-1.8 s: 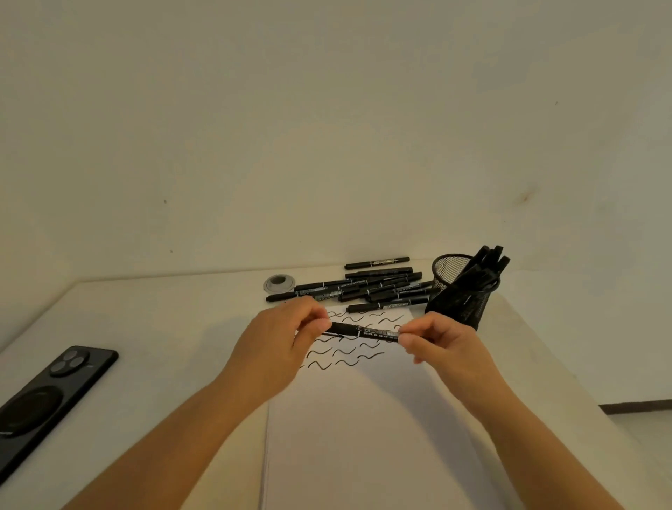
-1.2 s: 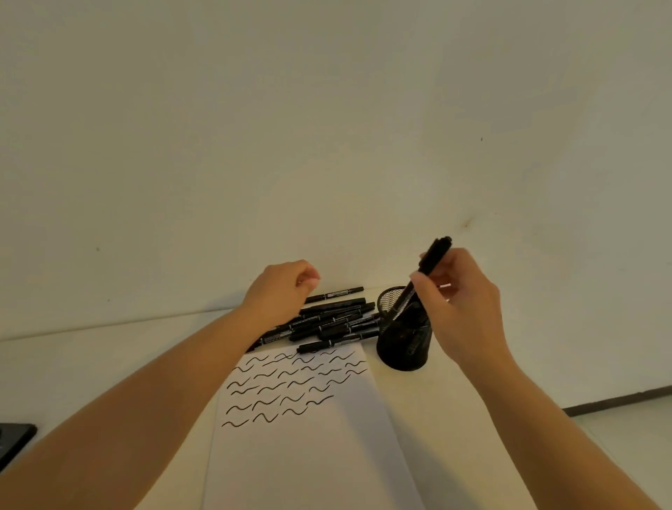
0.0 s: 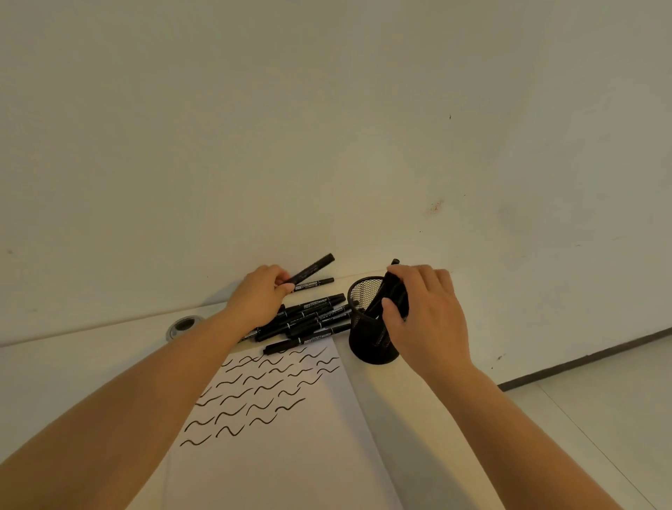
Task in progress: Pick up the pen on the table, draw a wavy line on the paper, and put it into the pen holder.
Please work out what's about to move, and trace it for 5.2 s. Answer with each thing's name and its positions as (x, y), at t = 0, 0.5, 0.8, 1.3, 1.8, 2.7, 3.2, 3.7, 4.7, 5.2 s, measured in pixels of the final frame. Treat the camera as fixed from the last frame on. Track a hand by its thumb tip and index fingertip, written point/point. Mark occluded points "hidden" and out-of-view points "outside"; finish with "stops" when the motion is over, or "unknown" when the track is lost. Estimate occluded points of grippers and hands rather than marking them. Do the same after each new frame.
thick black marker pen: (307, 272) (330, 396) (349, 461) (469, 398) (370, 359) (363, 358) (305, 399) (285, 434) (299, 446) (227, 421)
left hand: (292, 281)/(291, 276) (300, 420)/(313, 423) (294, 484)/(302, 467) (205, 486)/outside (239, 447)/(251, 451) (235, 450)/(249, 455) (230, 454)/(243, 459) (240, 458)/(242, 471) (248, 486)/outside (193, 414)/(196, 427)
right hand: (386, 297)/(390, 268) (347, 371)/(331, 385) (320, 431)/(316, 473) (429, 374)/(436, 401) (349, 357)/(344, 361) (339, 355)/(336, 360) (293, 384)/(278, 403) (265, 414)/(262, 443) (271, 434)/(263, 475) (263, 415)/(261, 419)

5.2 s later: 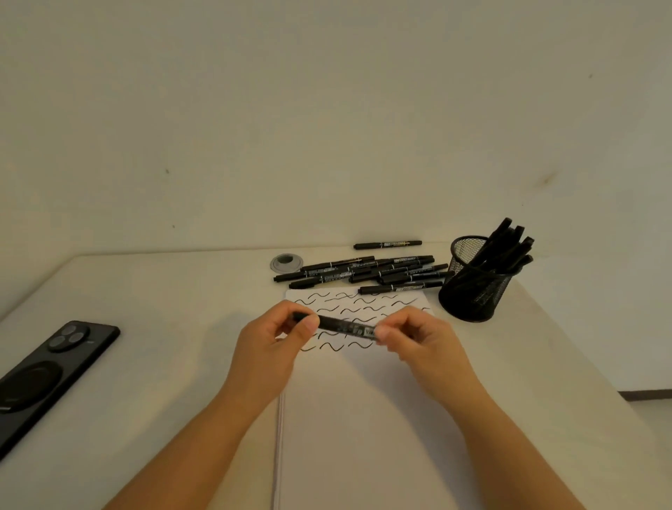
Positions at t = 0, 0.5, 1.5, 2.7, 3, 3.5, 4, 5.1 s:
thick black marker pen: (344, 327) (413, 285) (490, 245) hidden hidden hidden hidden hidden
black marker pen: hidden hidden (380, 273) (399, 320) (464, 306) (357, 333) (356, 335) (344, 335)
left hand: (315, 317)/(322, 324) (395, 291)/(394, 285) (376, 274)/(370, 267) (354, 347)/(355, 370) (279, 353)/(279, 362) (279, 330)/(288, 336) (276, 332)/(289, 337) (290, 351)/(301, 354)
right hand: (374, 330)/(374, 332) (408, 302)/(405, 285) (491, 248)/(488, 224) (387, 307)/(367, 330) (446, 288)/(428, 309) (336, 332)/(329, 339) (335, 336)/(330, 349) (327, 335)/(324, 337)

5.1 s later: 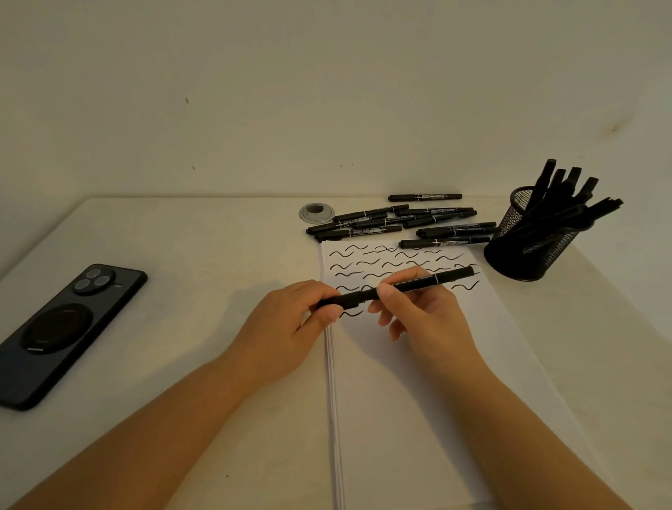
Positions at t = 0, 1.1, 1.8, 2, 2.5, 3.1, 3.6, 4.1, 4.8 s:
black marker pen: (397, 288) (383, 278) (563, 214) (632, 170) (593, 192) hidden hidden hidden hidden
black marker pen: hidden hidden hidden hidden (430, 232) (445, 204) (475, 272) (517, 265) (426, 299)
left hand: (338, 302)/(346, 306) (330, 272)/(339, 290) (459, 193)/(460, 204) (427, 226)/(423, 222) (429, 235)/(424, 229) (412, 211)/(407, 210) (430, 305)/(439, 326) (316, 316)/(329, 346) (334, 291)/(340, 299)
right hand: (378, 287)/(376, 289) (405, 278)/(397, 277) (550, 202)/(554, 185) (624, 156)/outside (586, 186)/(614, 140) (562, 206)/(572, 176) (461, 264)/(442, 280) (481, 259)/(478, 270) (396, 306)/(392, 313)

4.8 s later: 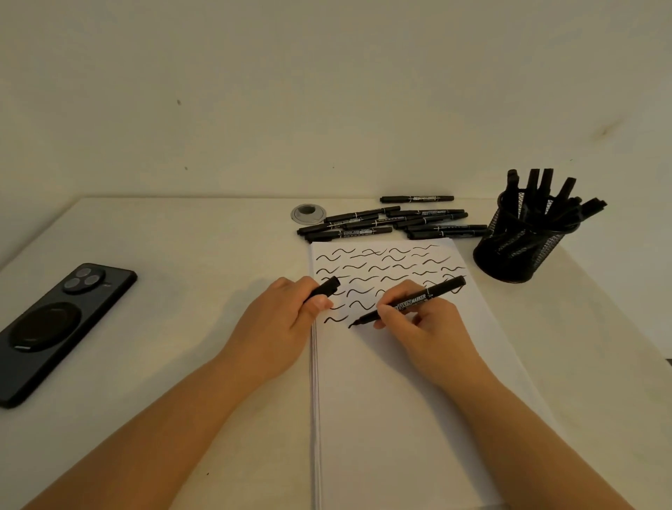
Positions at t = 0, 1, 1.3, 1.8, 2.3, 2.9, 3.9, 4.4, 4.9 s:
black marker pen: (410, 301) (433, 290) (406, 304) (404, 315) (384, 296) (442, 237) (532, 189) hidden hidden
black marker pen: (426, 213) (426, 213) (426, 213) (426, 213) (426, 213) (426, 213) (426, 212) (448, 146) (458, 245)
left hand: (320, 292)/(327, 299) (346, 314)/(342, 317) (351, 318)/(347, 333) (348, 310)/(343, 341) (345, 285)/(346, 305) (442, 208)/(433, 232) (412, 211)/(405, 207) (414, 168)/(430, 177) (410, 266)/(411, 301)
right hand: (380, 307)/(376, 315) (403, 290)/(405, 293) (379, 308)/(382, 304) (373, 320)/(380, 318) (386, 298)/(381, 288) (432, 249)/(432, 221) (556, 182)/(546, 169) (571, 174)/(555, 173) (429, 237)/(407, 264)

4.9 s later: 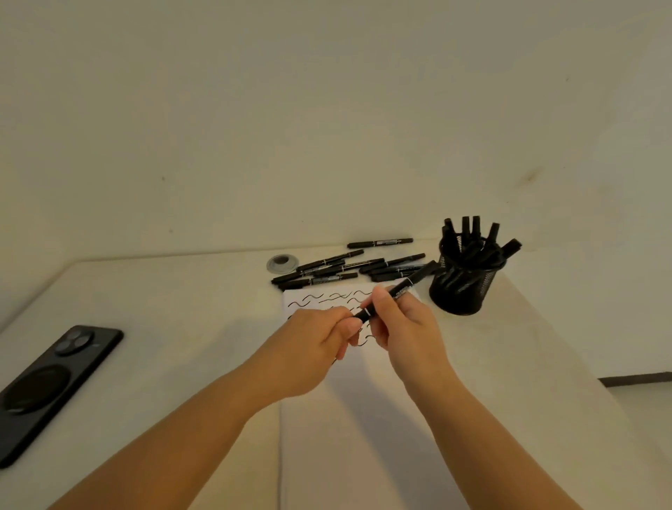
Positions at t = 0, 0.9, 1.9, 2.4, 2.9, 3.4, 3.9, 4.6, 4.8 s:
black marker pen: (392, 293) (374, 332) (367, 337) (351, 351) (336, 336) (348, 301) (498, 217) (477, 244) hidden
left hand: (357, 312)/(358, 343) (293, 337)/(296, 345) (316, 361)/(320, 358) (321, 363)/(320, 373) (307, 339)/(311, 343) (343, 290)/(340, 294) (375, 257)/(376, 255) (394, 269)/(388, 265) (389, 271)/(383, 265)
right hand: (372, 287)/(355, 310) (349, 333)/(352, 344) (350, 332)/(348, 342) (335, 355)/(339, 356) (343, 337)/(335, 336) (350, 314)/(346, 304) (487, 215)/(513, 179) (481, 225)/(473, 225) (486, 222)/(472, 231)

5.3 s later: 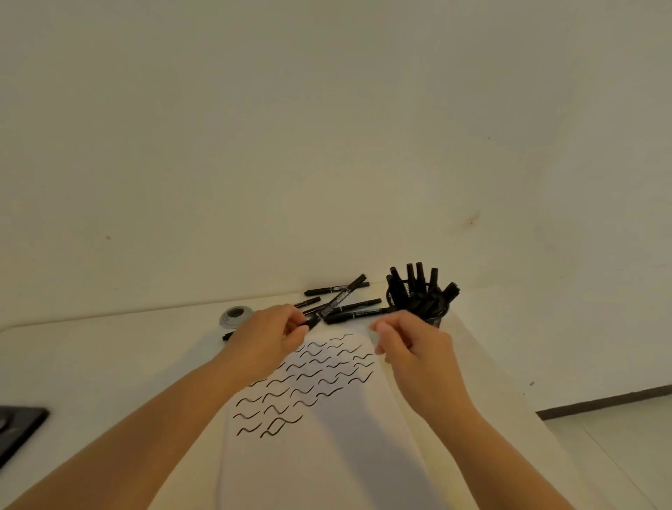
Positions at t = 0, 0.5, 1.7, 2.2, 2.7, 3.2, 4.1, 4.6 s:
black marker pen: (334, 302) (343, 382) (346, 394) (374, 379) (337, 400) (314, 414) (292, 386) (351, 344)
left hand: (308, 323)/(307, 318) (310, 408)/(316, 438) (251, 395)/(261, 407) (263, 411)/(270, 416) (281, 428)/(286, 426) (288, 427)/(286, 453) (258, 371)/(262, 378) (357, 339)/(356, 330)
right hand: (379, 321)/(366, 327) (319, 377)/(304, 402) (320, 399)/(320, 405) (344, 372)/(343, 376) (327, 391)/(313, 402) (305, 414)/(312, 416) (327, 390)/(326, 396) (349, 362)/(349, 351)

